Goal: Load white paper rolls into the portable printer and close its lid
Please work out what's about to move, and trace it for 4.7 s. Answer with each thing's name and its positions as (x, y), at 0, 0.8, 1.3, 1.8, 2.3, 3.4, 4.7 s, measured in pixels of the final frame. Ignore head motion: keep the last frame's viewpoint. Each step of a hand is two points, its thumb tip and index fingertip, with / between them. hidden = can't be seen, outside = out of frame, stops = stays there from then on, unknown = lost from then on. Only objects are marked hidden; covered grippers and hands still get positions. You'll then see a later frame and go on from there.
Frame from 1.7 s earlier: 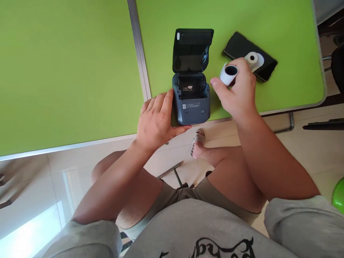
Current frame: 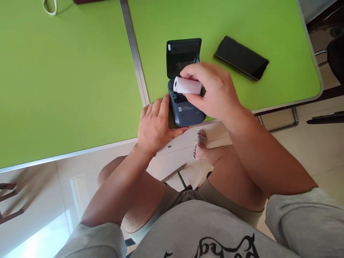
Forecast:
white paper roll with narrow core: (187, 86) (186, 91) (188, 98) (191, 108) stops
left hand: (193, 129)/(169, 96) (192, 128)/(168, 95) (190, 128)/(182, 102) (189, 129)/(183, 106) (188, 128)/(179, 95) (191, 128)/(167, 95) (185, 126)/(166, 98)
right hand: (190, 91)/(180, 82) (186, 90)/(186, 94) (201, 88)/(198, 85) (217, 82)/(218, 62) (191, 87)/(207, 107) (192, 91)/(208, 113) (188, 98)/(206, 113)

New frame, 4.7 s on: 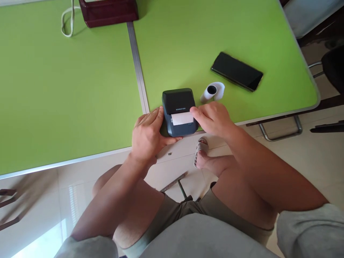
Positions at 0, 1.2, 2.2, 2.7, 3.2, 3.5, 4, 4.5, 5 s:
white paper roll with wide black core: (212, 92) (212, 92) (212, 92) (210, 93) (196, 92) (182, 94) (179, 109) (183, 112) (185, 120)
white paper roll with narrow core: (182, 118) (180, 108) (231, 80) (235, 80) stops
left hand: (183, 135)/(166, 108) (184, 137)/(165, 106) (184, 137)/(165, 106) (185, 137)/(165, 106) (183, 136)/(166, 106) (184, 136)/(165, 106) (183, 138)/(173, 110) (184, 138)/(178, 116) (183, 139)/(176, 109)
right hand: (187, 108)/(205, 123) (186, 105)/(177, 99) (221, 88)/(227, 79) (204, 99)/(209, 85) (197, 99)/(185, 87) (182, 98)/(173, 91) (182, 115)/(182, 119) (198, 89)/(200, 61) (181, 105)/(182, 91)

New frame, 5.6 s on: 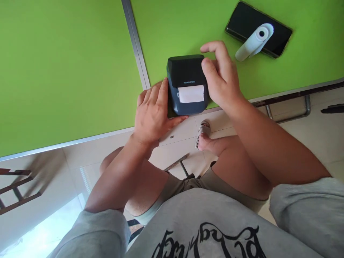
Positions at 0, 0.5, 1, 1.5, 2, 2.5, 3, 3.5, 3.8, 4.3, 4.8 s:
white paper roll with wide black core: (191, 94) (191, 94) (191, 94) (191, 94) (189, 75) (224, 49) (219, 55) (219, 53) (224, 49) stops
white paper roll with narrow core: (255, 42) (255, 42) (255, 42) (255, 42) (255, 42) (255, 42) (255, 42) (255, 42) (255, 42) (261, 33) (189, 62)
right hand: (200, 58)/(198, 56) (205, 60)/(197, 50) (192, 84)/(195, 50) (193, 62)/(195, 60) (190, 78)/(184, 64) (216, 44)/(220, 48) (201, 63)/(218, 61) (206, 66)/(212, 48) (252, 49)/outside (248, 50)/(271, 12) (193, 70)/(187, 62)

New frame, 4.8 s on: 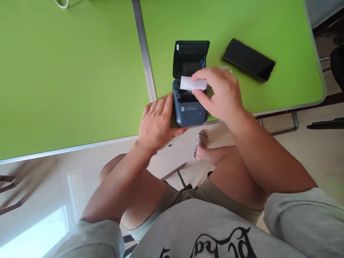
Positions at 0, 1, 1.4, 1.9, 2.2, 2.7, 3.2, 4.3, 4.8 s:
white paper roll with narrow core: (193, 84) (191, 101) (192, 102) (193, 108) (193, 108) (193, 108) (193, 108) (193, 108) (191, 96)
left hand: (188, 130)/(172, 94) (188, 127)/(187, 105) (187, 126)/(187, 107) (186, 128)/(187, 99) (185, 127)/(185, 98) (186, 128)/(183, 99) (193, 128)/(175, 92) (192, 127)/(172, 97) (191, 127)/(174, 98)
right hand: (195, 89)/(191, 83) (204, 95)/(200, 92) (203, 71)/(211, 46) (195, 89)/(214, 104) (193, 89)/(209, 104) (190, 90)/(209, 101) (193, 89)/(211, 103) (202, 91)/(219, 85) (197, 87)/(189, 82)

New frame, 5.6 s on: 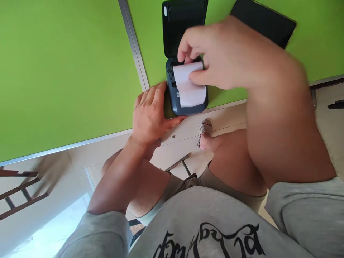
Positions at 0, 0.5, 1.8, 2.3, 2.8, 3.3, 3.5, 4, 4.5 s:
white paper roll with wide black core: (225, 45) (225, 45) (227, 50) (190, 55) (185, 73) (184, 82) (188, 84) (191, 95) (193, 94)
white paper roll with narrow core: (189, 77) (286, 18) hidden (256, 39) stops
left hand: (190, 115)/(169, 84) (188, 116)/(167, 84) (190, 115)/(166, 84) (190, 116)/(166, 83) (186, 118)/(167, 84) (185, 117)/(173, 80) (183, 116)/(183, 91) (183, 115)/(183, 95) (186, 118)/(178, 81)
right hand: (197, 74)/(178, 63) (268, 36)/(259, 26) (212, 59)/(221, 36) (185, 63)/(176, 45) (187, 70)/(182, 69) (188, 91)/(188, 94) (197, 77)/(195, 73) (229, 18)/(216, 21) (186, 78)/(181, 58)

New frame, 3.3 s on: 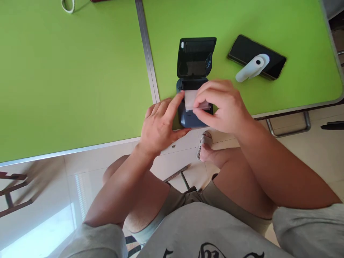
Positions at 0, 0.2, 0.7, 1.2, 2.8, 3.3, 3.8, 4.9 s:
dark blue portable printer: (195, 100) (193, 100) (194, 101) (195, 100) (194, 98) (197, 94) (197, 102) (196, 102)
white paper roll with wide black core: (194, 100) (197, 102) (198, 110) stops
left hand: (190, 129)/(183, 96) (189, 128)/(190, 106) (189, 127)/(190, 109) (192, 130)/(187, 97) (198, 132)/(178, 96) (198, 124)/(180, 96) (198, 121)/(181, 102) (168, 94)/(158, 99)
right hand: (196, 107)/(196, 110) (206, 97)/(204, 94) (233, 53)/(222, 53) (195, 96)/(190, 79) unknown

